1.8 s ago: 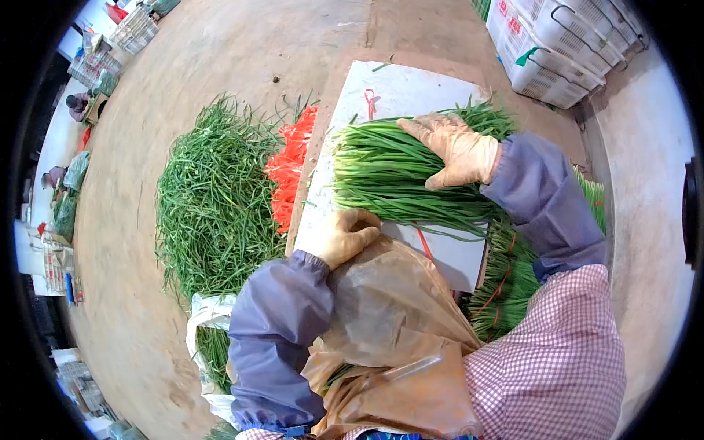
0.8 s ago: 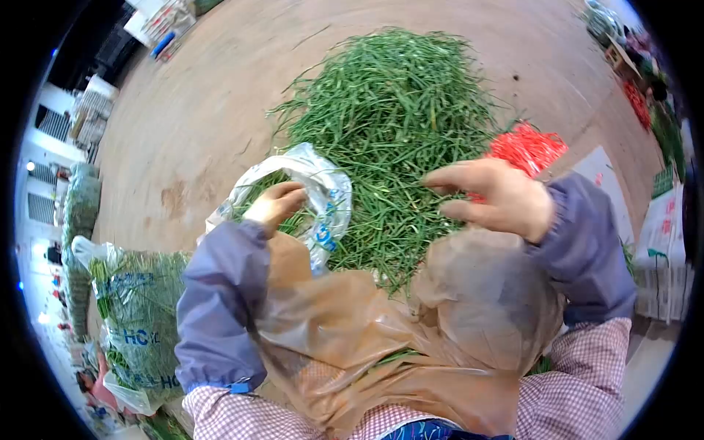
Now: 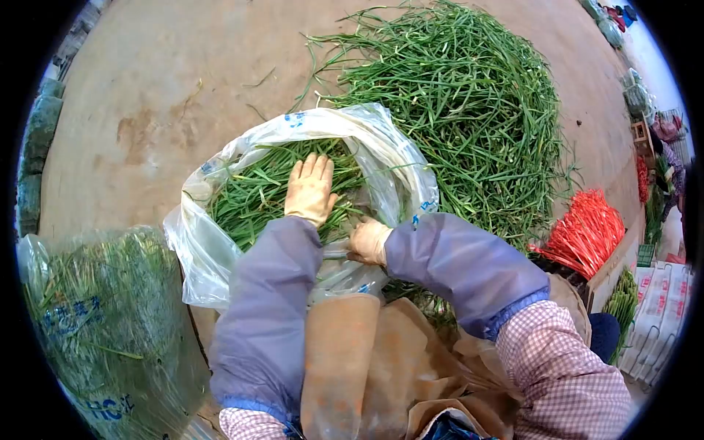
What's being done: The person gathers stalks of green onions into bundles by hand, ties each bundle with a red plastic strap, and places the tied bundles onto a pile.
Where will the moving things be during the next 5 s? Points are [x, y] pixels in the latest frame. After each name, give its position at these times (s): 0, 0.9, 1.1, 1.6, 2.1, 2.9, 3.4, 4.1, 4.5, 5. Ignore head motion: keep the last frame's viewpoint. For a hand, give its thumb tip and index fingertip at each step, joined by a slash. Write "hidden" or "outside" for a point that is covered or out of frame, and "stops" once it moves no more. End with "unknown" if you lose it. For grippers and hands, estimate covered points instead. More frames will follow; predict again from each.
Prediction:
bunch of green onions: hidden [312, 195] [294, 195] [294, 206] [252, 230] [250, 240] [366, 212] outside outside outside
left hand: [333, 196]/[329, 160] [320, 197]/[317, 158] [301, 202]/[292, 158] [298, 227]/[286, 177] [262, 230]/[254, 205] [240, 235]/[256, 222] [272, 275]/[253, 248] unknown
right hand: [353, 257]/[356, 247] [374, 175]/[369, 179] [373, 180]/[368, 176] [278, 218]/[306, 170] [279, 249]/[269, 183] [236, 252]/[229, 215] [472, 121]/[471, 88] unknown

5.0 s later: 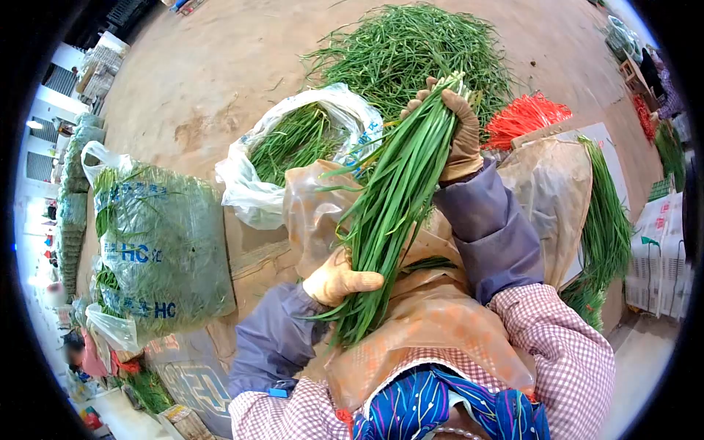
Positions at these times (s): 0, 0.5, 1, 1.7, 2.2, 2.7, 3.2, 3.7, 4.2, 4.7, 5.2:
bunch of green onions: [398, 192] [385, 186] [338, 230] [353, 229] [347, 236] [353, 241] [370, 239] [356, 249] [383, 238] [374, 256] [382, 253]
left hand: [380, 283]/[395, 230] [366, 284]/[368, 261] [305, 288]/[310, 244] [309, 295]/[303, 253] [325, 297]/[307, 256] [317, 295]/[307, 249] [316, 298]/[310, 252] [316, 297]/[307, 250] [325, 291]/[318, 257] [321, 298]/[327, 265] [326, 294]/[321, 266]
right hand: [448, 94]/[430, 81] [450, 109]/[424, 94] [320, 280]/[290, 236] [502, 65]/[493, 65] [376, 188]/[384, 177] [378, 227]/[362, 176] [426, 112]/[420, 125] [361, 247]/[351, 227] [459, 99]/[455, 112] [377, 233]/[375, 205] [468, 100]/[459, 114]

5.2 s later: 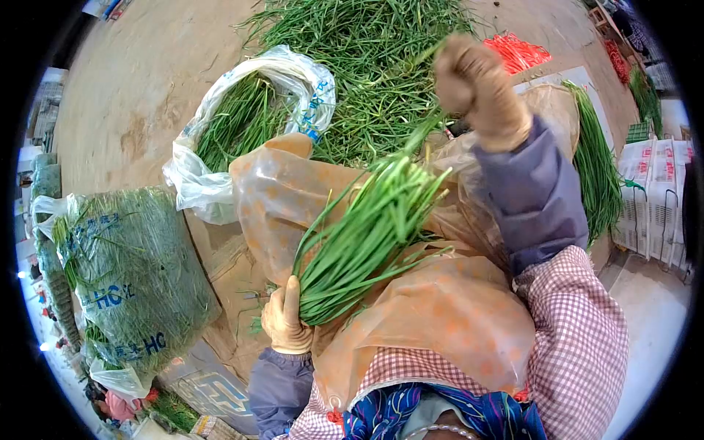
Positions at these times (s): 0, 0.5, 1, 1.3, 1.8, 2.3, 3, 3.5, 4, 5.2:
bunch of green onions: [357, 242] [344, 242] [353, 238] [346, 235] [343, 234] [340, 237] [327, 234] [324, 234] [324, 236] [306, 235]
left hand: [304, 298]/[290, 276] [303, 300]/[290, 276] [306, 295]/[290, 276] [306, 295]/[283, 275] [304, 294]/[281, 272] [303, 296]/[281, 270] [300, 296]/[280, 268] [305, 302]/[282, 274] [296, 302]/[281, 279] [303, 310]/[298, 303]
right hand: [451, 44]/[438, 63] [378, 209]/[362, 187] [380, 129]/[368, 115] [379, 80]/[372, 77] [393, 119]/[388, 117] [342, 144]/[341, 145] [363, 182]/[380, 161] [416, 126]/[417, 99] [405, 88]/[412, 86] [395, 85]/[394, 75]

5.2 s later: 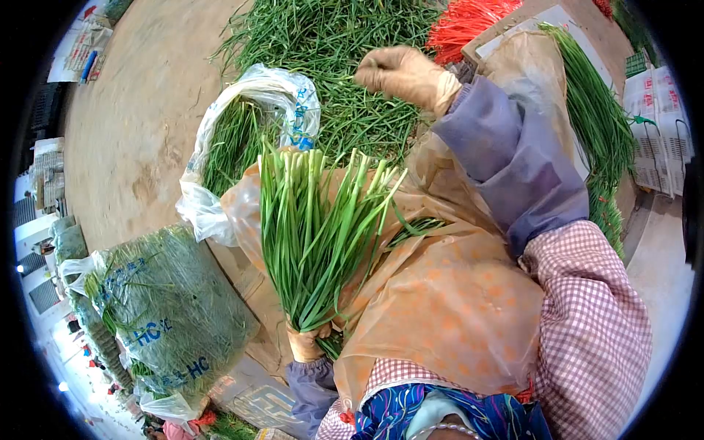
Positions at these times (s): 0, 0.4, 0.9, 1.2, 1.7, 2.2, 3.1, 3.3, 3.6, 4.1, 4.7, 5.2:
bunch of green onions: [311, 242] [308, 244] [301, 243] [297, 243] [299, 243] [305, 244] [307, 243] [307, 240] [303, 242] [310, 240] stops
right hand: [348, 80]/[351, 69] [354, 70]/[353, 79] [382, 204]/[371, 174] [389, 145]/[369, 142] [370, 198]/[348, 184] [341, 158]/[347, 170] [407, 68]/[402, 81] [369, 141]/[369, 154] [348, 182]/[342, 170] [398, 171]/[398, 188] [352, 133]/[341, 136] [399, 161]/[397, 184]

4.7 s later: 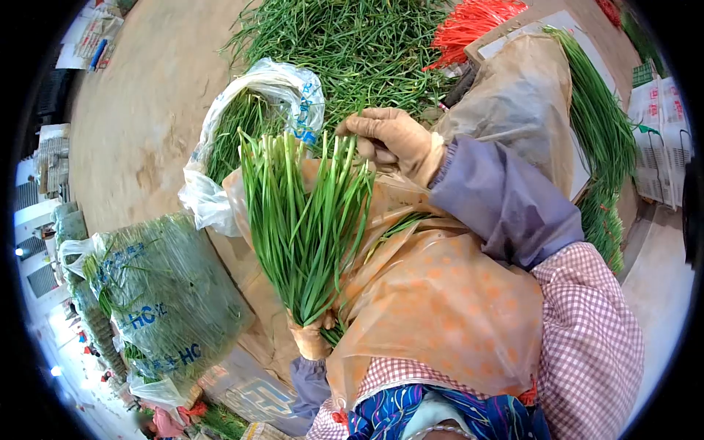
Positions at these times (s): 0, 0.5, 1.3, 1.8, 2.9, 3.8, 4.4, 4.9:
bunch of green onions: [306, 229] [308, 231] [362, 231] [398, 222] [376, 219] [375, 225] [372, 234] [362, 235]
left hand: [322, 304]/[315, 295] [322, 305]/[304, 288] [318, 371]/[304, 328] [405, 261]/[404, 195] [385, 243]/[377, 202] [372, 255]/[369, 206] [360, 257]/[361, 208] [358, 252]/[359, 205]
right hand: [351, 123]/[341, 126] [398, 154]/[395, 177] [366, 114]/[305, 150] [384, 89]/[337, 99] [383, 178]/[366, 148] [455, 17]/[397, 37] [442, 215]/[434, 212] [406, 189]/[402, 143]

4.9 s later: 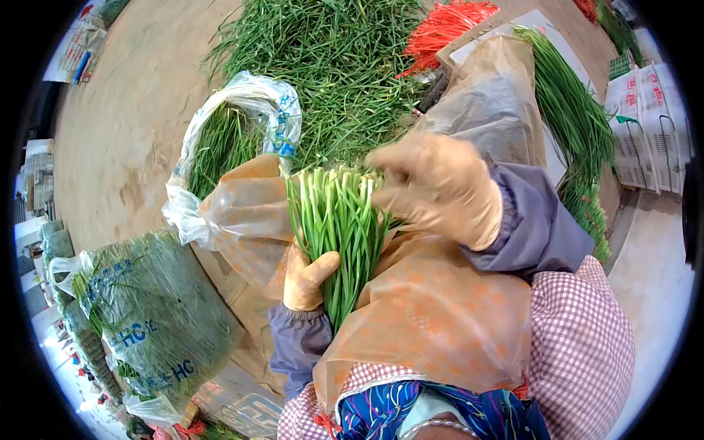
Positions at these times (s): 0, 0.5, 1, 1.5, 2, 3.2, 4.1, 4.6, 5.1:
bunch of green onions: [341, 240] [341, 237] [340, 237] [346, 240] [355, 235] [353, 239] [345, 256] [343, 257] [352, 242]
left hand: [338, 256]/[337, 211] [360, 262]/[343, 218] [327, 253]/[326, 214] [345, 253]/[336, 215] [364, 261]/[349, 209] [358, 261]/[341, 206] [319, 242]/[324, 208] [323, 243]/[328, 207] [327, 243]/[325, 207]
right hand: [379, 193]/[373, 149] [376, 164]/[362, 152] [399, 147]/[373, 148] [375, 152]/[374, 161] [430, 3]/[424, 6] [313, 187]/[297, 180] [324, 213]/[310, 194] [326, 254]/[325, 245] [402, 188]/[373, 165]

